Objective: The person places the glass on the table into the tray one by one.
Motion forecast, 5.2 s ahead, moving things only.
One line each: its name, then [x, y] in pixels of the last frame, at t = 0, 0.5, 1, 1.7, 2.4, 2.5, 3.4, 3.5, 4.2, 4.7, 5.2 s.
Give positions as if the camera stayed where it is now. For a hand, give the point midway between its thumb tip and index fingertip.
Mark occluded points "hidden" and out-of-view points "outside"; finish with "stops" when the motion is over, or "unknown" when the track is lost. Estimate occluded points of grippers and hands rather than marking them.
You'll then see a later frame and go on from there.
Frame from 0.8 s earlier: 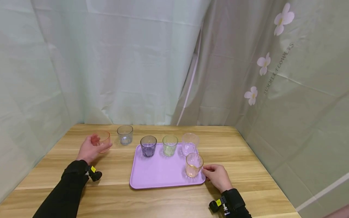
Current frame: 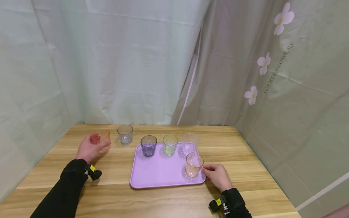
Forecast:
pink glass: [101, 140] [102, 136] [101, 133] [107, 128] [116, 127] [118, 127] [128, 132] [130, 133] [136, 136] [141, 140] [146, 145]
left hand: [96, 138] [97, 134] [96, 130] [103, 125] [113, 126] [115, 127] [125, 132] [126, 133] [133, 137] [138, 141] [143, 147]

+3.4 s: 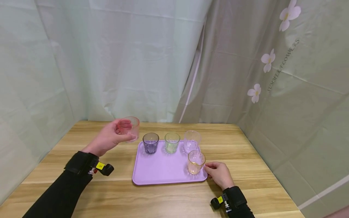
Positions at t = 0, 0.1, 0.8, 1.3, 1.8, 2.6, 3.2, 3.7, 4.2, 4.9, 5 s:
pink glass: [130, 130] [132, 130] [138, 134] [143, 138] [149, 143] [153, 150] [157, 154] [163, 156] [169, 159] [173, 162] [174, 162]
left hand: [127, 130] [128, 130] [135, 135] [140, 139] [145, 144] [150, 151] [154, 155] [160, 158] [165, 160] [170, 163] [170, 163]

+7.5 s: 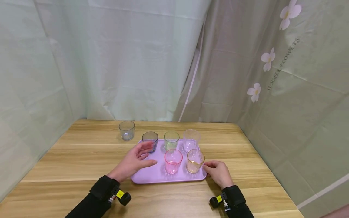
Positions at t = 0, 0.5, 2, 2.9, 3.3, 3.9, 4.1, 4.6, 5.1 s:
left hand: [148, 152] [135, 150] [117, 139] [116, 132] [115, 130] [115, 128] [117, 128] [120, 129] [121, 129]

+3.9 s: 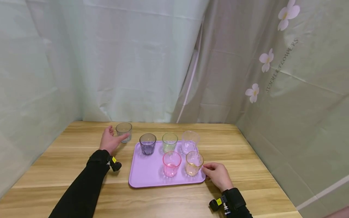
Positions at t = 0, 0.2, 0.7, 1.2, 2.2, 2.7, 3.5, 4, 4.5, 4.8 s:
light blue-gray glass: [124, 133] [124, 133] [124, 132] [124, 132] [120, 128] [118, 127] [119, 130] [120, 132] [121, 136] [121, 139]
left hand: [112, 130] [114, 129] [117, 131] [119, 131] [114, 127] [113, 126] [114, 129] [116, 132] [117, 135] [116, 138]

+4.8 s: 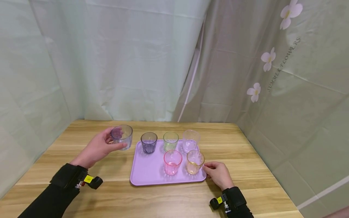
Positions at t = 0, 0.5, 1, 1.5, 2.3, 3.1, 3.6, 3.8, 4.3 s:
light blue-gray glass: [123, 137] [124, 142] [126, 145] [132, 150] [143, 155] [148, 162] stops
left hand: [118, 137] [120, 141] [122, 144] [127, 149] [137, 153] [143, 162] stops

